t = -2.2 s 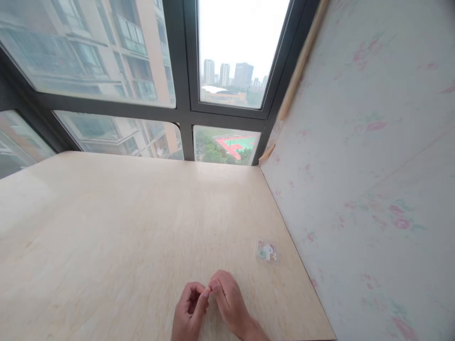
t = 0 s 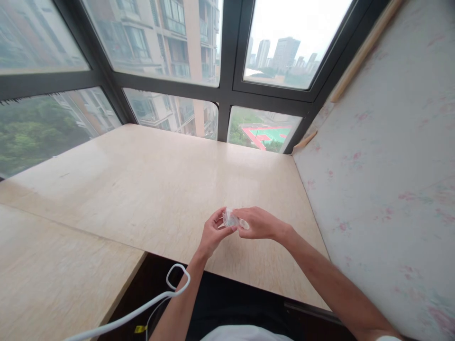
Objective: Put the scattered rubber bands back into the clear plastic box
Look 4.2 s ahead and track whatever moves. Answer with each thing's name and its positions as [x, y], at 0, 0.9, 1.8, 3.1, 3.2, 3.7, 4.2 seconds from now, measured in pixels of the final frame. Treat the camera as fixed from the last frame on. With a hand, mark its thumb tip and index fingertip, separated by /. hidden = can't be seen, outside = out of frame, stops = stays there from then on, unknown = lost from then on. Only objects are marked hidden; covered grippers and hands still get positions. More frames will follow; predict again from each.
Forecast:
clear plastic box: [230, 219] [230, 221] hidden [239, 211] [243, 213] [281, 232] [283, 233]
clear plastic box lid: [240, 222] [245, 214] [257, 213] [306, 222] [307, 224] [309, 218] [306, 219]
bunch of colored rubber bands: hidden [229, 221] hidden [175, 192] stops
right hand: [240, 228]/[238, 225] [242, 215]/[237, 217] [261, 208]/[256, 209] [311, 221]/[307, 218] [312, 222]/[309, 218] [312, 222]/[310, 216] [309, 222]/[315, 215]

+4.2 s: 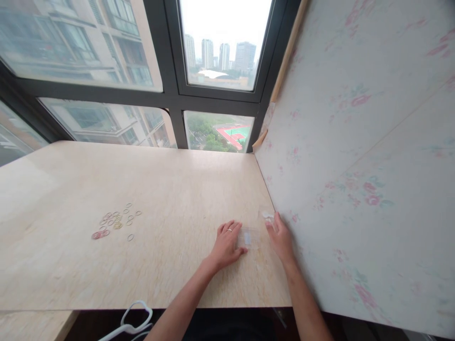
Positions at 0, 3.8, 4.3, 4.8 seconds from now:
dark rubber band: hidden hidden [55, 245] [36, 264]
left hand: [245, 249]/[244, 225] [104, 245]/[107, 241] [54, 241]/[56, 242] [111, 228]/[116, 222]

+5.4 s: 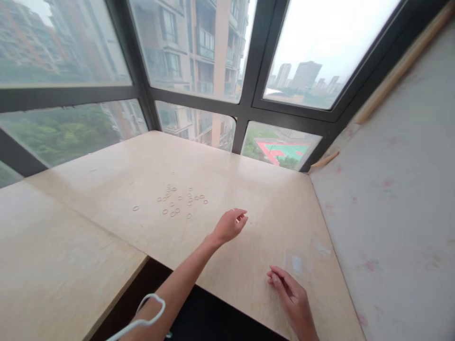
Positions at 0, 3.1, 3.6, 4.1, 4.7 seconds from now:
yellow rubber band: hidden hidden [165, 198] [193, 195] [297, 248]
left hand: [244, 216]/[247, 213] [162, 201]/[165, 201] [162, 201]/[162, 203] [193, 192]/[192, 195] [294, 248]/[299, 252]

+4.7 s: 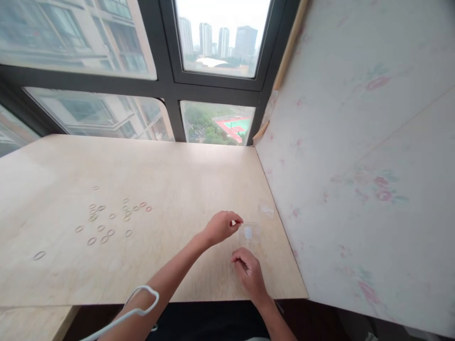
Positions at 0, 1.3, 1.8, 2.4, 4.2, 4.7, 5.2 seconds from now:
yellow rubber band: hidden hidden [128, 224] [148, 221] hidden hidden hidden
yellow rubber band: hidden hidden hidden hidden hidden [95, 221] [82, 223]
left hand: [239, 225]/[244, 227] [181, 240]/[185, 240] [181, 242]/[182, 240] [180, 243]/[182, 241] [96, 222]/[98, 217] [91, 222]/[92, 223] [83, 223]/[84, 226]
right hand: [240, 262]/[233, 265] [140, 223]/[137, 221] [132, 224]/[134, 225] [151, 223]/[149, 224] [242, 262]/[240, 250] unknown

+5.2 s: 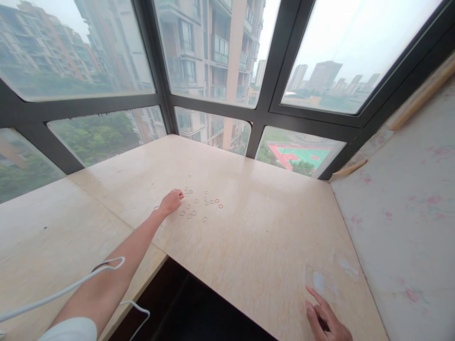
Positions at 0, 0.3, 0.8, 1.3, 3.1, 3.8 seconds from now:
yellow rubber band: [183, 196] [209, 198] [317, 262] [317, 265] hidden hidden
yellow rubber band: hidden hidden [202, 192] [202, 192] [184, 187] [225, 194]
left hand: [183, 197]/[183, 199] [209, 190]/[207, 194] [308, 255]/[314, 261] [314, 259]/[319, 262] unknown
right hand: [307, 307]/[306, 290] [308, 306]/[305, 289] [315, 304]/[306, 287] [316, 305]/[306, 289] [184, 189]/[189, 188] [231, 196]/[231, 195]

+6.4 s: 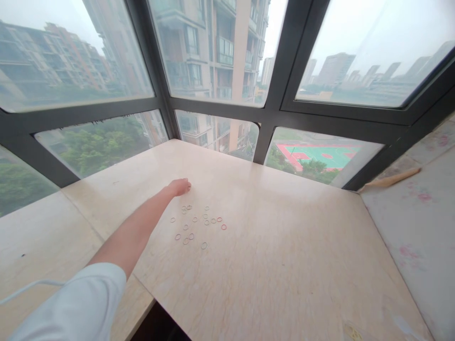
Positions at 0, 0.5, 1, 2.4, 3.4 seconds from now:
pale yellow rubber band: [190, 188] [195, 183] [237, 194] [365, 336] hidden
left hand: [189, 189]/[189, 192] [194, 186]/[194, 187] [236, 196]/[238, 197] [363, 330]/[370, 327] [274, 311]/[281, 320]

